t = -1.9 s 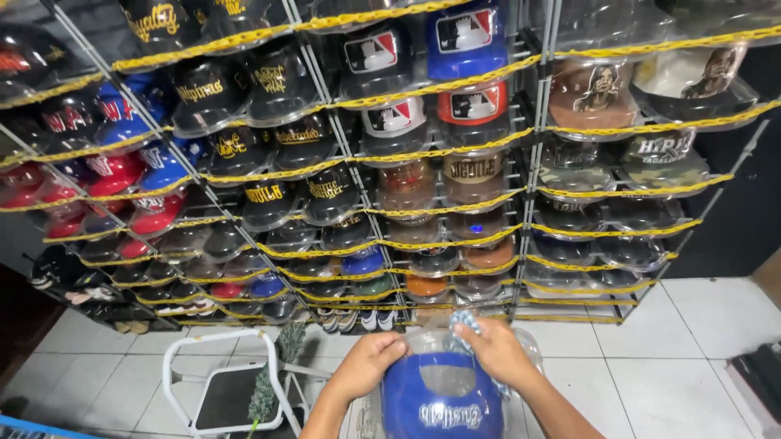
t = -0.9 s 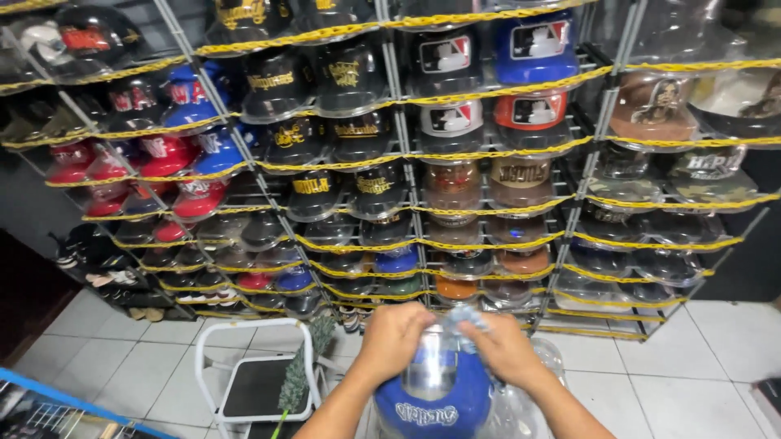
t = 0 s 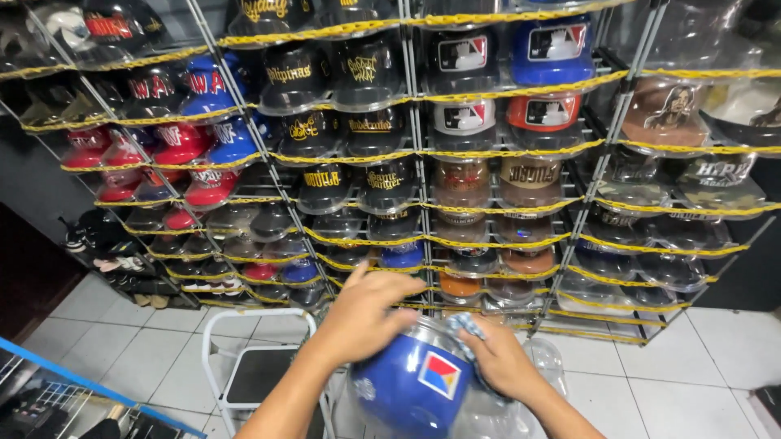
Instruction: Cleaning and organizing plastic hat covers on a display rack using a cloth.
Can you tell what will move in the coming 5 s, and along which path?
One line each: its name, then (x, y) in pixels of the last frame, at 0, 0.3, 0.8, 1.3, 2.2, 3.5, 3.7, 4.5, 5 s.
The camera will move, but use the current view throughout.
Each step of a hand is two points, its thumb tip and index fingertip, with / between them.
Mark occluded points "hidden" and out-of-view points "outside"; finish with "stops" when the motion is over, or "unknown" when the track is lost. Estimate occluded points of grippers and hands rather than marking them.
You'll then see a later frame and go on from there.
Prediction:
blue cap in clear plastic cover: (412, 380) (407, 364) (406, 375) (420, 346) (440, 341) (454, 329) (430, 319) (425, 311) (415, 301)
blue and white checkered cloth: (465, 328) (490, 316) (467, 303) (499, 325) (522, 318) (495, 278) (492, 273) (431, 244) (446, 254)
left hand: (415, 313)/(425, 286) (412, 288)/(419, 298) (439, 310)/(429, 325) (374, 279)/(377, 299) (369, 263)/(372, 288) (405, 306)/(410, 309) (396, 313)/(405, 303) (402, 301)/(409, 289) (394, 290)/(400, 272)
right hand: (460, 329)/(454, 339) (485, 316)/(473, 315) (464, 306)/(456, 305) (500, 305)/(489, 306) (513, 303)/(506, 311) (505, 279)/(483, 280) (502, 277)/(494, 275) (403, 263)/(396, 251) (429, 269)/(404, 243)

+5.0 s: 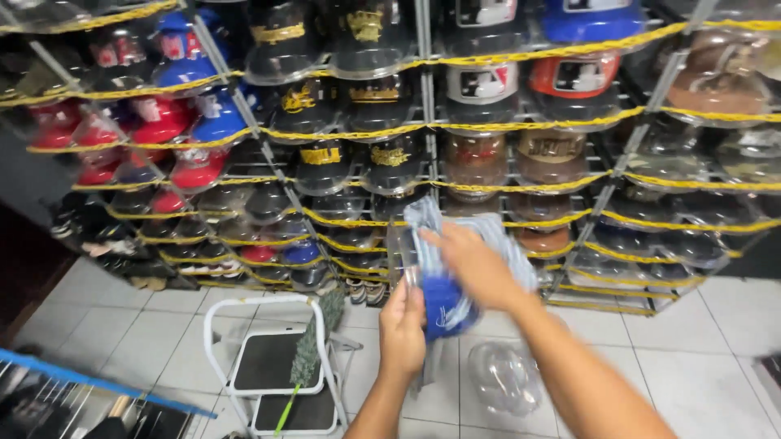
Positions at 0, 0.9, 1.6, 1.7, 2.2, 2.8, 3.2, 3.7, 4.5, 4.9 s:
blue cap in clear plastic cover: (439, 299) (406, 285) (386, 274) (392, 266) (435, 279) (453, 256) (444, 254) (423, 266) (428, 285) (447, 308)
blue and white checkered cloth: (470, 244) (466, 325) (448, 307) (419, 327) (516, 310) (527, 301) (502, 332) (501, 271) (478, 282) (512, 267)
left hand: (416, 289)/(420, 266) (336, 279)/(352, 264) (363, 305)/(380, 287) (371, 312)/(381, 309) (396, 310)/(429, 292) (423, 294)/(447, 268) (412, 288)/(434, 264) (387, 296)/(415, 273) (414, 314)/(413, 292) (410, 338)/(417, 315)
right hand: (451, 260)/(422, 232) (461, 300)/(453, 298) (427, 339)/(432, 309) (369, 375)/(372, 330) (488, 279)/(481, 286) (527, 295)/(516, 296) (517, 311)/(508, 318) (499, 318)/(486, 291) (474, 339)/(497, 315) (509, 301)/(520, 270)

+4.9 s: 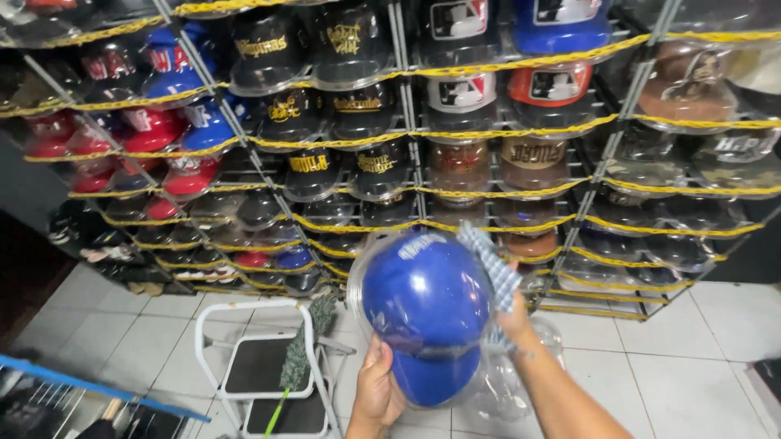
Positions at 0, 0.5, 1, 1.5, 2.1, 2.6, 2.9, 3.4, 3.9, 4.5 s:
blue cap in clear plastic cover: (422, 311) (436, 307) (426, 272) (426, 282) (417, 266) (405, 250) (396, 237) (399, 246) (410, 256) (418, 252)
blue and white checkered cloth: (492, 271) (480, 240) (443, 305) (496, 298) (470, 322) (473, 329) (450, 331) (495, 270) (487, 266) (469, 290)
left hand: (385, 341)/(394, 318) (391, 333)/(400, 311) (405, 318)/(410, 298) (401, 312)/(397, 288) (385, 300)/(410, 280) (372, 287)/(396, 256) (364, 284)/(386, 252) (365, 291)/(391, 256) (355, 268)/(400, 258) (387, 304)/(363, 285)
right hand: (489, 304)/(499, 273) (479, 249)/(459, 264) (416, 391)/(441, 362) (472, 280)/(461, 266) (447, 374)/(447, 361) (501, 316)/(477, 297) (446, 334)/(450, 322) (486, 258)/(486, 258) (471, 254)/(465, 251) (480, 260)/(477, 260)

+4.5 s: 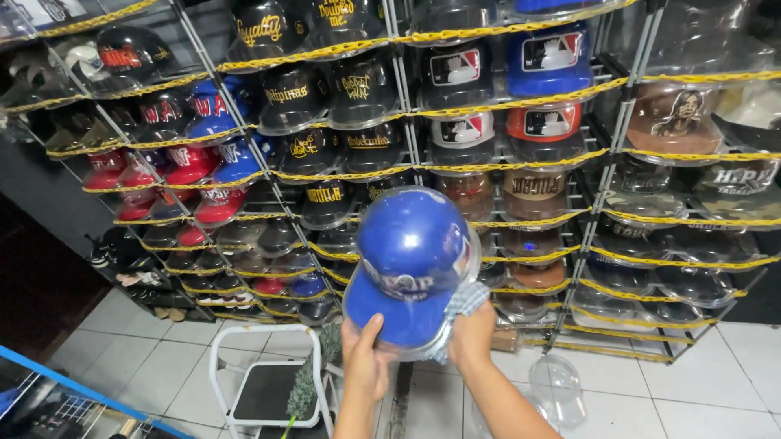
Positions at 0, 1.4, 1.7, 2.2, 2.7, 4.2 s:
blue cap in clear plastic cover: (411, 271) (400, 296) (399, 288) (401, 286) (407, 282) (374, 313)
blue and white checkered cloth: (461, 310) (505, 279) (463, 318) (479, 314) (480, 303) (444, 285)
left hand: (378, 316)/(360, 301) (397, 315)/(385, 293) (399, 308)/(388, 287) (406, 311)/(386, 287) (411, 308)/(392, 287) (345, 327)/(352, 305)
right hand: (472, 282)/(468, 281) (505, 267)/(504, 258) (445, 331)/(463, 290) (477, 321)/(467, 323) (483, 313)/(481, 317) (439, 278)/(434, 272)

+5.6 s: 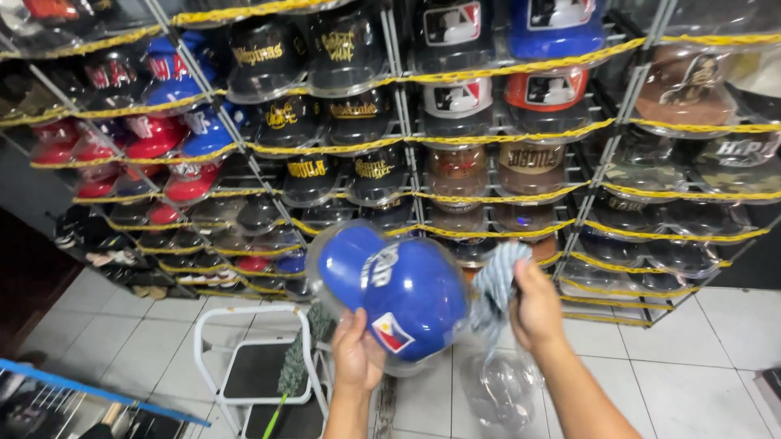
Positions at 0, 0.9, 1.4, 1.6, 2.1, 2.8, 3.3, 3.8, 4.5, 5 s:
blue cap in clear plastic cover: (393, 293) (412, 285) (408, 275) (397, 275) (395, 274) (420, 282) (380, 288) (392, 294) (416, 319) (413, 294)
blue and white checkered cloth: (495, 288) (476, 344) (445, 340) (483, 322) (403, 329) (484, 322) (430, 386) (398, 298) (406, 314) (428, 343)
left hand: (364, 308)/(374, 291) (363, 278)/(388, 278) (384, 315)/(393, 313) (353, 299)/(363, 294) (381, 311)/(380, 290) (372, 326)/(387, 280) (371, 365)/(353, 334) (367, 373)/(340, 331) (370, 395)/(348, 344) (394, 409)/(382, 349)
right hand: (518, 262)/(506, 252) (466, 269)/(445, 271) (456, 298)/(441, 306) (498, 292)/(489, 313) (402, 404)/(393, 328) (474, 305)/(475, 314) (417, 358)/(426, 344) (402, 311)/(407, 296) (400, 376)/(419, 314) (420, 302)/(417, 274)

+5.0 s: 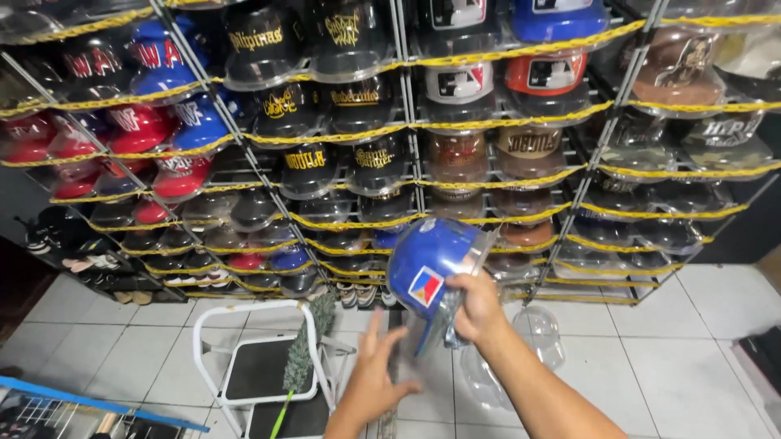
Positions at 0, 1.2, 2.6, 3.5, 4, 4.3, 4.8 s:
blue cap in clear plastic cover: (437, 276) (457, 278) (458, 291) (441, 314) (431, 305) (440, 244) (409, 256)
blue and white checkered cloth: (454, 322) (453, 312) (454, 297) (465, 274) (476, 296) (487, 251) (414, 253)
left hand: (425, 388)/(408, 331) (430, 294)/(414, 291) (415, 310)/(386, 252) (387, 326)/(381, 273) (385, 309)/(386, 265) (316, 298)/(389, 260) (362, 297)/(377, 276)
right hand: (445, 282)/(439, 256) (508, 259)/(431, 253) (430, 365)/(436, 320) (435, 245)/(435, 243) (470, 269)/(468, 268) (490, 281)/(481, 298) (418, 336)/(396, 269)

